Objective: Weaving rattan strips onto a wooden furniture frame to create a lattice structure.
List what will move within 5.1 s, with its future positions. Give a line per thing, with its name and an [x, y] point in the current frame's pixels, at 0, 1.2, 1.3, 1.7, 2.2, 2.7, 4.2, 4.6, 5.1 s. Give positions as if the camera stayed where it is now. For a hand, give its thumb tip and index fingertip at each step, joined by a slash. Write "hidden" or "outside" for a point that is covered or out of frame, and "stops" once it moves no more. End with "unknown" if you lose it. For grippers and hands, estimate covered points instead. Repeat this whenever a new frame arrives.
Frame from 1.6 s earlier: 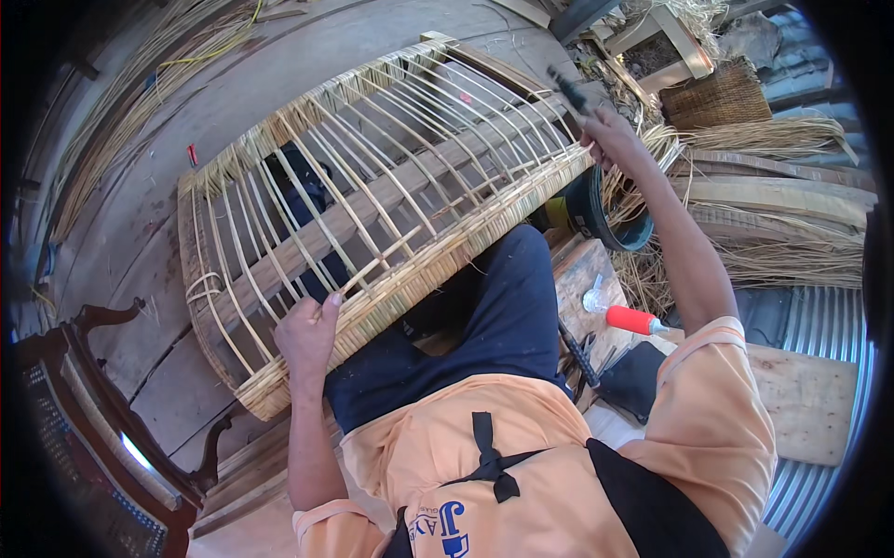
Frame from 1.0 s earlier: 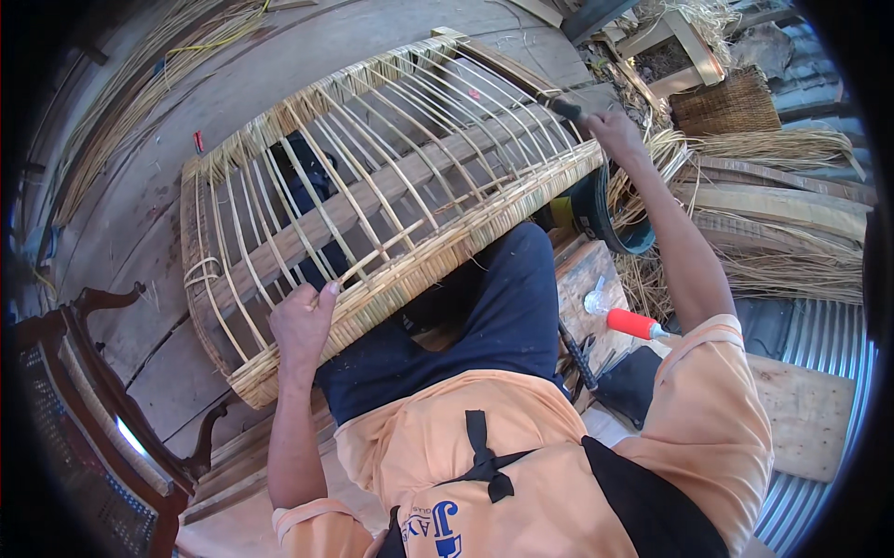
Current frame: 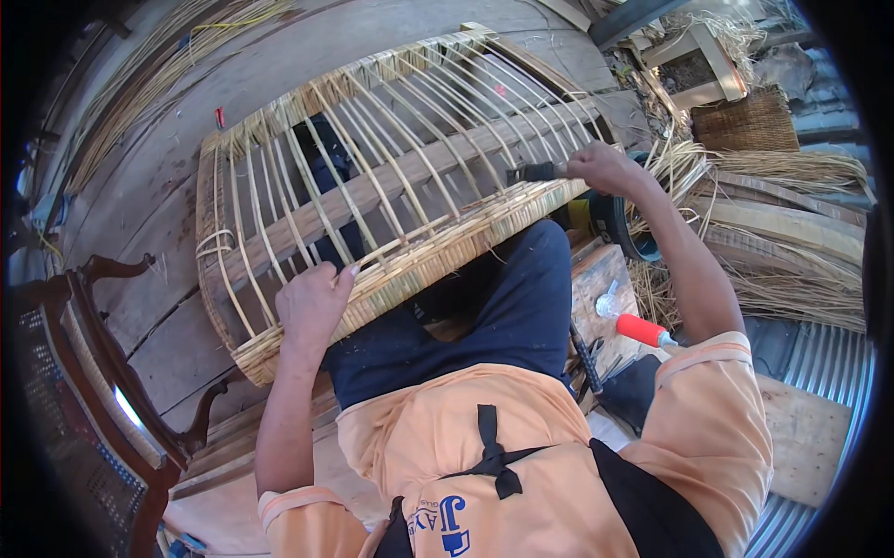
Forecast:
knife with black-wrapped wooden handle: [539, 172] [429, 239] [429, 236] [593, 303] [550, 434] [553, 421] hidden [601, 354] [541, 351]
short rattan strip: [398, 243] [343, 280] [340, 281] [346, 257] [366, 236] [380, 223] [366, 268] [379, 255] [509, 166]
left hand: [351, 268]/[328, 291] [294, 308]/[289, 308] [293, 306]/[288, 307] [306, 285]/[305, 269] [319, 256]/[319, 249] [338, 254]/[330, 241] [320, 280]/[340, 273] [376, 265]/[374, 244] [478, 205]/[474, 210]
right hand: [565, 168]/[578, 180] [477, 216]/[493, 227] [477, 221]/[493, 233] [583, 336]/[579, 334] [549, 439]/[551, 438] [589, 373]/[597, 363] [566, 409]/[567, 398] [605, 327]/[597, 317] [537, 317]/[515, 320]

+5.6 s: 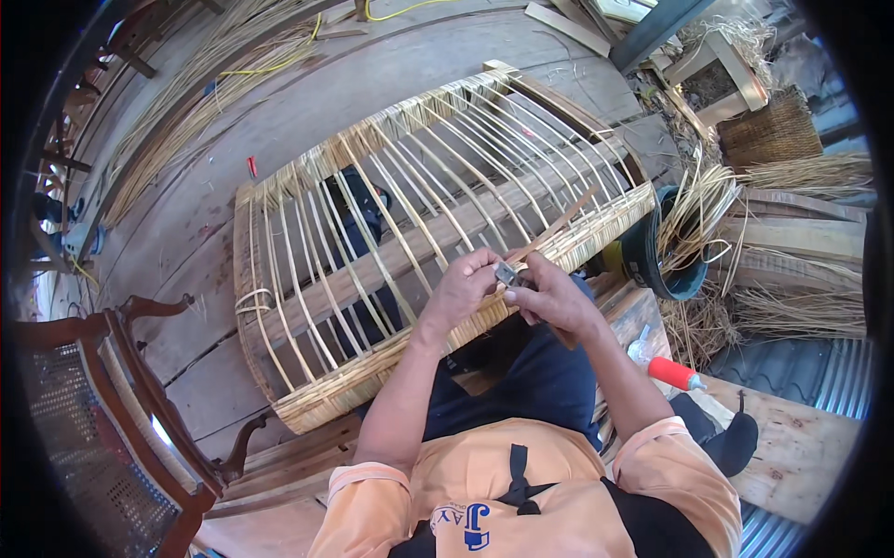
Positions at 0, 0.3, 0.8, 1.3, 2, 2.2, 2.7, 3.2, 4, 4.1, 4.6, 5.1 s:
knife with black-wrapped wooden handle: [525, 287] [540, 251] [635, 256] [545, 298] [625, 269] [740, 294] [603, 359] hidden hidden hidden hidden hidden
short rattan strip: [548, 233] [538, 231] [541, 237] [551, 249] [550, 267] [558, 275] [415, 317] [434, 296] [448, 291] [452, 288] [420, 302] [393, 337]
left hand: [498, 267]/[503, 272] [493, 269]/[495, 281] [503, 274]/[502, 281] [503, 285]/[506, 283] [503, 292]/[504, 290] [498, 295]/[499, 295] [403, 322]/[406, 313] [418, 289]/[418, 287] [415, 295]/[411, 301] [420, 291]/[413, 302] [385, 319]/[376, 328] [346, 380]/[342, 388]
right hand: [506, 294]/[506, 270] [528, 253]/[531, 239] [635, 242]/[634, 223] [524, 275]/[522, 265] [642, 235]/[642, 234] [741, 260]/[734, 275] [598, 345]/[598, 336] [454, 309]/[458, 297] [498, 299]/[491, 292] [492, 293]/[486, 286] [474, 295]/[467, 277] [474, 302]/[458, 287]

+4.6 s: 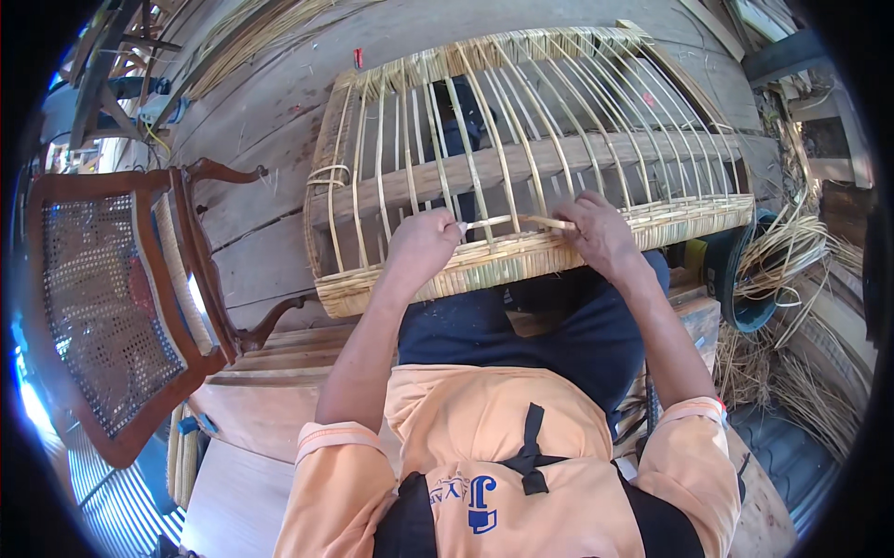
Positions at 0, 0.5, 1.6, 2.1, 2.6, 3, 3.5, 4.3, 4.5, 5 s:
short rattan strip: [503, 219] [465, 245] [437, 222] [417, 249] [384, 267] [452, 246] hidden hidden hidden hidden
long rattan strip: hidden hidden hidden hidden hidden hidden hidden hidden [764, 272] [780, 295]
left hand: [462, 225]/[450, 232] [401, 273]/[394, 281] [411, 228]/[402, 239] [390, 253]/[390, 253] [341, 255]/[347, 244] [457, 291]/[438, 238] [442, 290]/[419, 241] unknown
right hand: [559, 231]/[558, 211] [556, 238]/[545, 217] [484, 233]/[484, 218] [439, 238]/[441, 231] [421, 243]/[431, 241] [481, 261]/[479, 219] [468, 281]/[479, 232] [732, 233]/[731, 232] [742, 255]/[742, 257] [740, 248]/[733, 242]

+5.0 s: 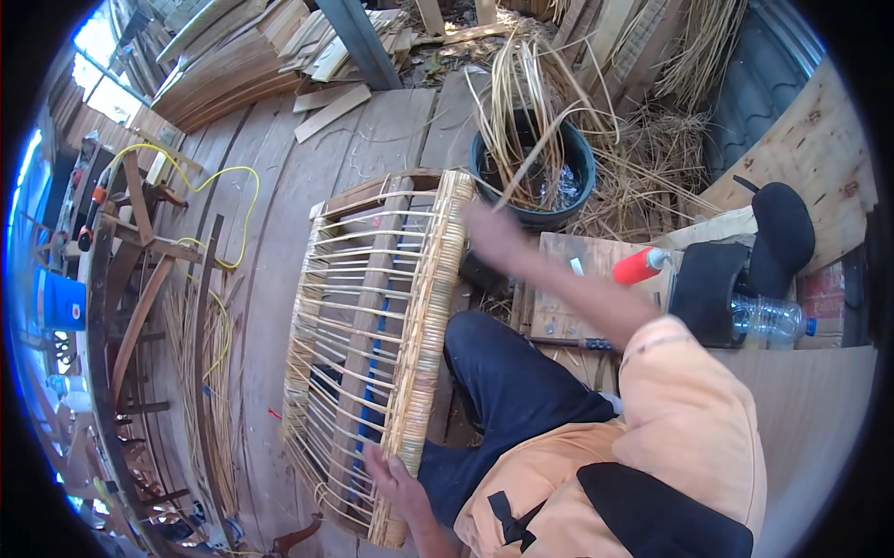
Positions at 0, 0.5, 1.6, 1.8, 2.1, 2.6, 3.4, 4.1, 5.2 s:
long rattan strip: [528, 160] [396, 406] [389, 454] [381, 446] [413, 477] [376, 429] [417, 463] [401, 500] [406, 510]
left hand: [389, 458]/[375, 445] [311, 470]/[316, 463] [390, 475]/[404, 474] [403, 485]/[418, 485] [431, 526]/[443, 527] outside outside [420, 522]/[420, 519] [418, 527]/[416, 526]
right hand: [464, 224]/[462, 226] [397, 422]/[391, 431] [391, 466]/[398, 473] [400, 472]/[404, 476] [381, 422]/[381, 427] [358, 287]/[356, 293] [391, 325]/[389, 327] [375, 472]/[377, 475] [386, 489]/[394, 496]

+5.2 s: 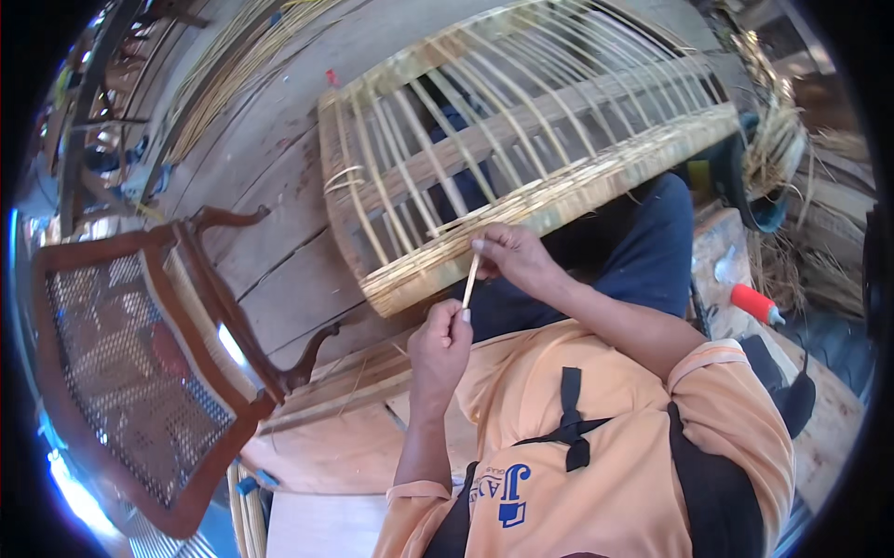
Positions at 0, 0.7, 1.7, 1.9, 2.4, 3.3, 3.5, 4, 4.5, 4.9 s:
long rattan strip: [471, 279] [382, 254] [395, 248] [394, 249] [394, 246] [449, 227] [505, 200] [479, 199] [501, 201] [511, 199]
left hand: [462, 310]/[458, 307] [362, 283]/[364, 287] [365, 279]/[366, 294] [363, 280]/[364, 297] [362, 285]/[362, 302] [371, 240]/[358, 248] [475, 211]/[469, 205] [465, 215]/[453, 232] [479, 218]/[477, 207] [477, 220]/[477, 208]
right hand: [476, 235]/[473, 251] [398, 231]/[402, 229] [425, 219]/[444, 212] [420, 218]/[434, 206] [425, 211]/[430, 206] [522, 200]/[539, 212] [530, 188]/[543, 198] [498, 189]/[502, 199] [529, 193]/[534, 198] [548, 185]/[555, 194]

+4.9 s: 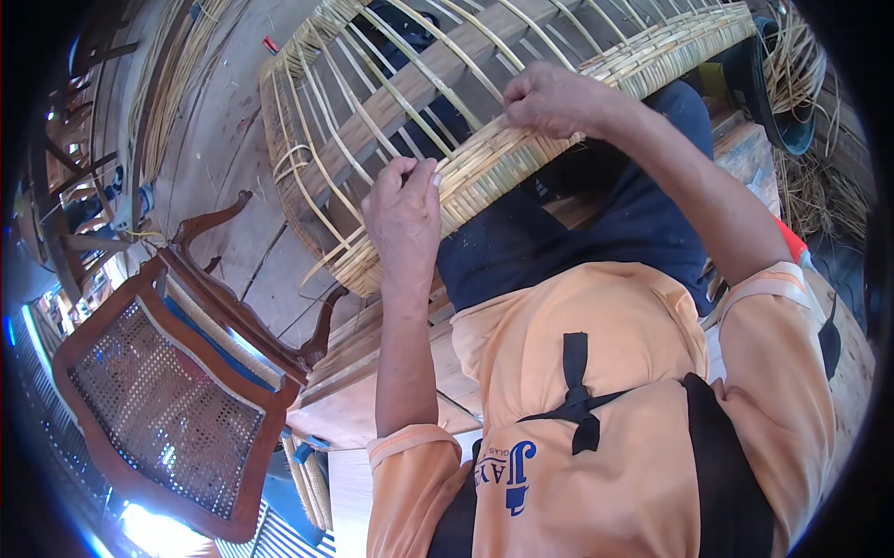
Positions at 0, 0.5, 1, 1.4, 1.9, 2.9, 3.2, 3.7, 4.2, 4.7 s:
long rattan strip: [469, 145] [501, 115] [480, 106] [468, 116] [467, 109] [462, 109] [463, 108] [472, 107] [486, 92] [486, 92]
left hand: [433, 178]/[431, 164] [491, 136]/[488, 116] [477, 128]/[468, 119] [477, 139]/[460, 118] [469, 138]/[453, 117] [468, 134]/[450, 112] [468, 135]/[451, 113] [471, 137]/[458, 114] [556, 140]/[545, 105] [732, 203]/[754, 177]
right hand: [512, 118]/[524, 128] [552, 100]/[553, 95] [744, 199]/[766, 186] [743, 205]/[770, 198] [713, 230]/[723, 217] [705, 247]/[709, 246] [703, 240]/[705, 237] [735, 227]/[733, 222] [751, 229]/[752, 222] [758, 216]/[758, 211]

